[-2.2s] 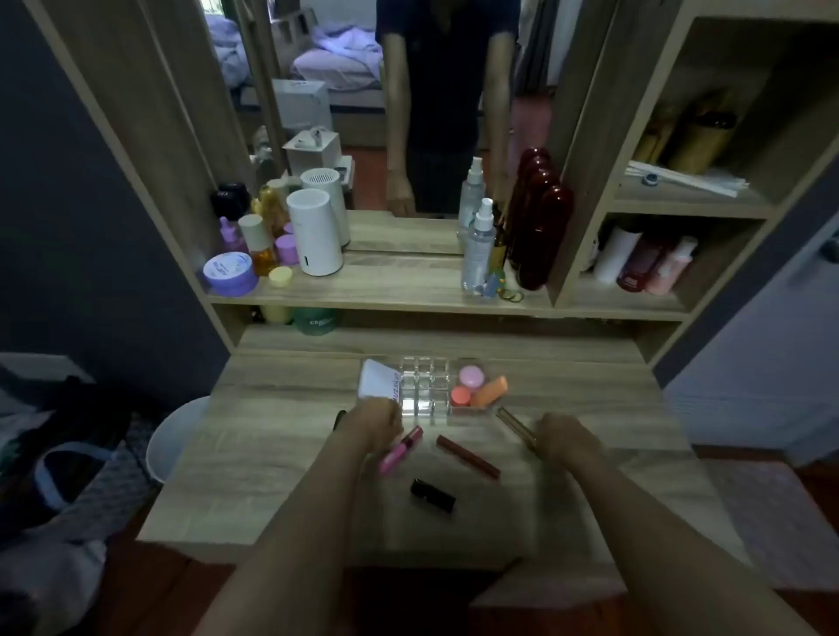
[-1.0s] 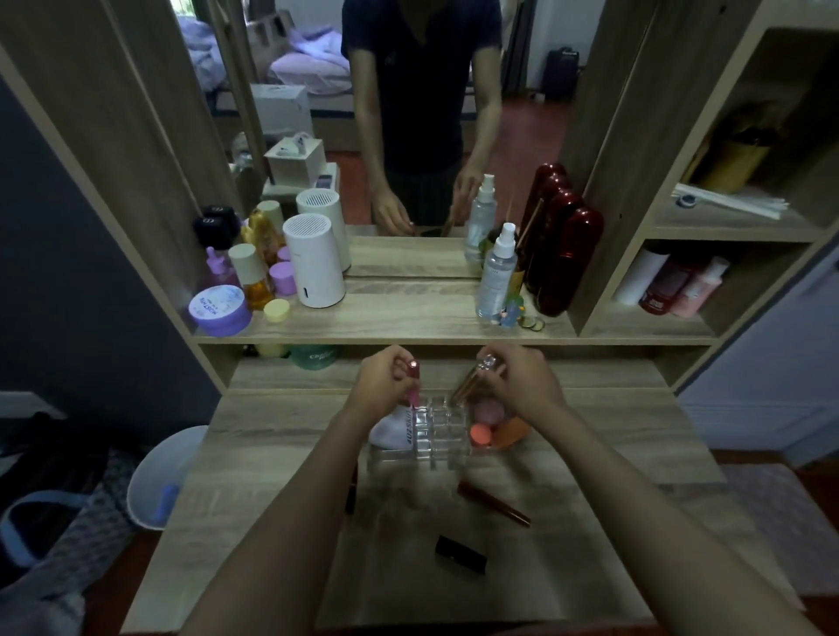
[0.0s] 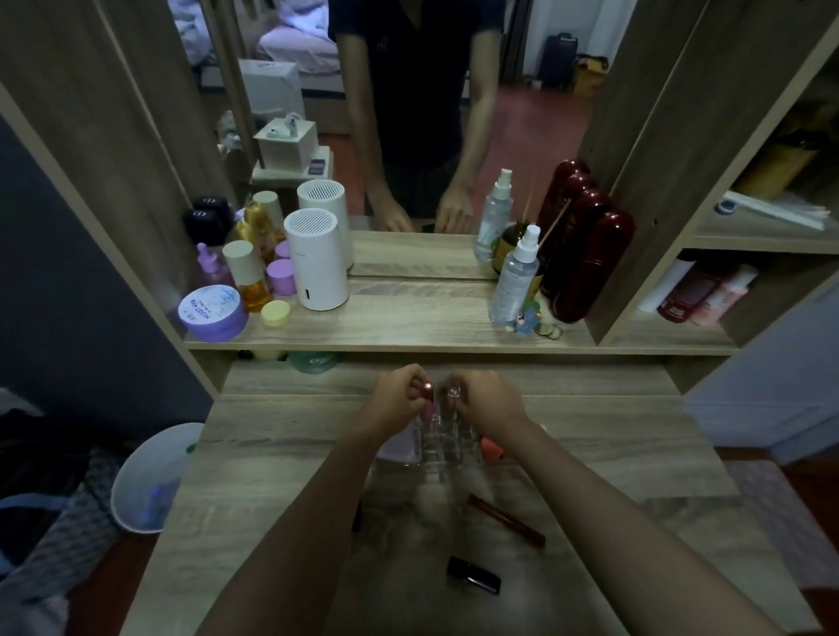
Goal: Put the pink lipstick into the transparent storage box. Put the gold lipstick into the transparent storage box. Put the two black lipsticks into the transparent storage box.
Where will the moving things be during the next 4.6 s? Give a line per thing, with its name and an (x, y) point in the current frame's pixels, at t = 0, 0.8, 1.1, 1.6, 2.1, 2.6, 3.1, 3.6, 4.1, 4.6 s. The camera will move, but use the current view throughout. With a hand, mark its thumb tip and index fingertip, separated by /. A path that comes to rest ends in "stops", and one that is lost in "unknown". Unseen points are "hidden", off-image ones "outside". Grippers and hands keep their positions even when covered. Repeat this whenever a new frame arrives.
slim reddish-brown lipstick: (506, 521) (476, 506) (483, 513) (484, 404) (470, 400) (464, 407) (468, 400) stops
black lipstick with rounded case: (358, 517) (358, 517) (358, 517) (356, 519) (354, 508) (357, 507) (370, 506) (390, 520) (420, 464) (434, 419)
black lipstick with square case: (473, 576) (473, 576) (473, 576) (473, 576) (473, 576) (473, 576) (473, 576) (468, 575) (473, 461) (457, 420)
left hand: (420, 403)/(427, 391) (427, 409)/(422, 376) (404, 411)/(395, 376) (353, 472)/(349, 459) (360, 497)/(346, 479) (364, 499)/(351, 480) (370, 505)/(366, 478) (390, 511)/(388, 489) (419, 463)/(412, 441) (430, 430)/(430, 410)
right hand: (452, 396)/(444, 388) (499, 517)/(468, 485) (492, 519)/(477, 498) (490, 413)/(485, 404) (481, 394)/(475, 399) (474, 415)/(465, 416) (480, 418)/(478, 374) (462, 594)/(463, 557) (482, 468)/(480, 459) (471, 421)/(458, 410)

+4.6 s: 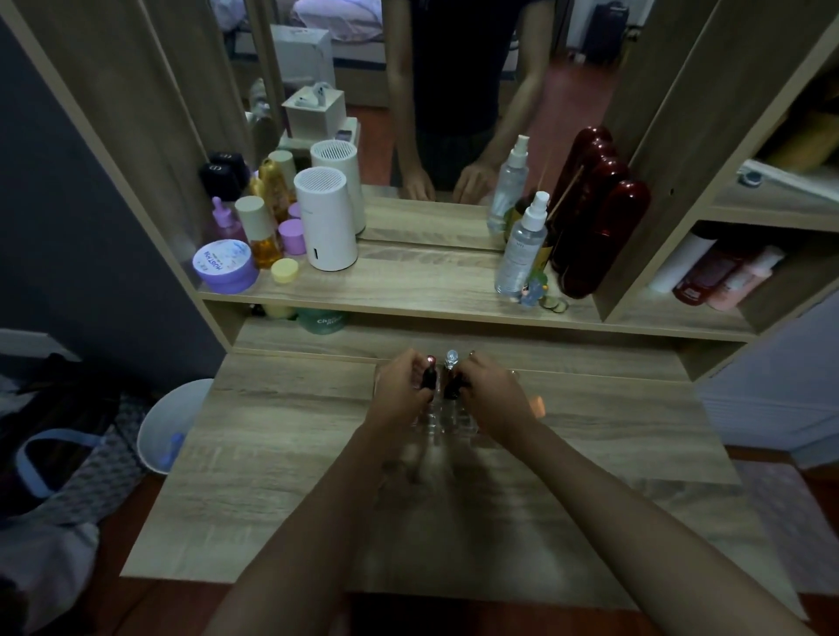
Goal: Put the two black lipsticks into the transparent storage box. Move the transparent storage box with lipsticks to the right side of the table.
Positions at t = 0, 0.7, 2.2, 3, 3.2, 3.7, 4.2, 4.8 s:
left hand: (427, 394)/(428, 374) (424, 401)/(429, 387) (451, 361)/(460, 341) (418, 360)/(421, 339) (404, 384)/(406, 375) (424, 395)/(423, 382) (397, 373)/(394, 365) (359, 414)/(365, 411)
right hand: (467, 387)/(456, 376) (452, 396)/(440, 379) (468, 357)/(472, 354) (479, 359)/(490, 356) (474, 389)/(476, 383) (458, 384)/(450, 383) (475, 382)/(476, 382) (546, 447)/(523, 441)

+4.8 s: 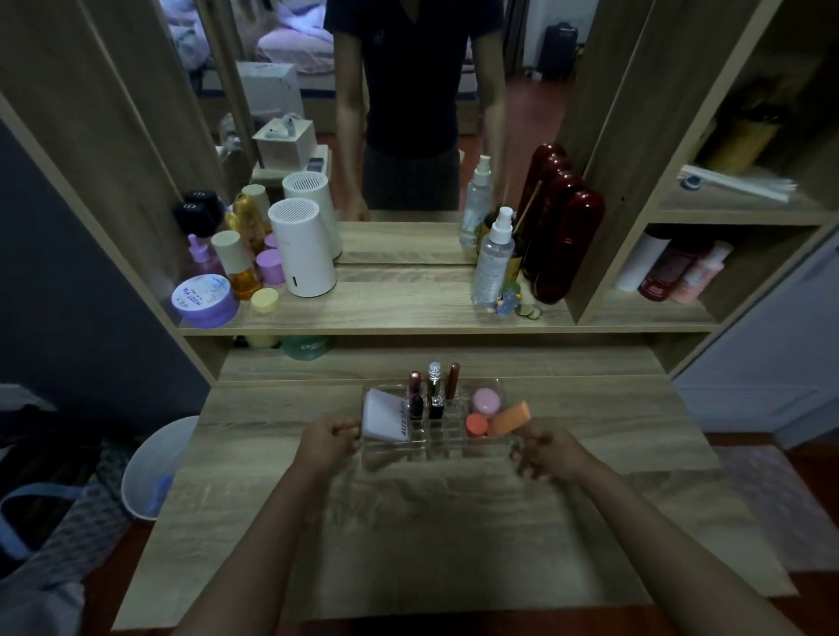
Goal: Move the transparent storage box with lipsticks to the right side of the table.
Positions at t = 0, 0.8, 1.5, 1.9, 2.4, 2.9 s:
pink lipstick: (414, 386) (430, 385) (560, 384) (612, 381) (625, 380) (640, 382)
gold lipstick: (434, 380) (449, 380) (580, 383) (631, 381) (643, 379) (660, 384)
slim reddish-brown lipstick: (452, 382) (468, 381) (598, 385) (644, 385) (650, 384) (680, 385)
black lipstick with rounded case: (417, 408) (431, 407) (561, 407) (611, 405) (623, 403) (639, 407)
black lipstick with square case: (437, 407) (451, 408) (579, 409) (627, 408) (638, 406) (662, 410)
transparent storage box: (434, 416) (451, 415) (577, 416) (626, 415) (636, 412) (654, 416)
left hand: (349, 435)/(355, 432) (376, 441)/(379, 434) (500, 434)/(501, 429) (539, 427)/(540, 422) (546, 425)/(545, 420) (624, 451)/(630, 477)
right hand: (534, 449)/(512, 446) (527, 445)/(523, 451) (655, 455)/(644, 459) (704, 454)/(696, 456) (708, 450)/(700, 454) (819, 485)/(796, 486)

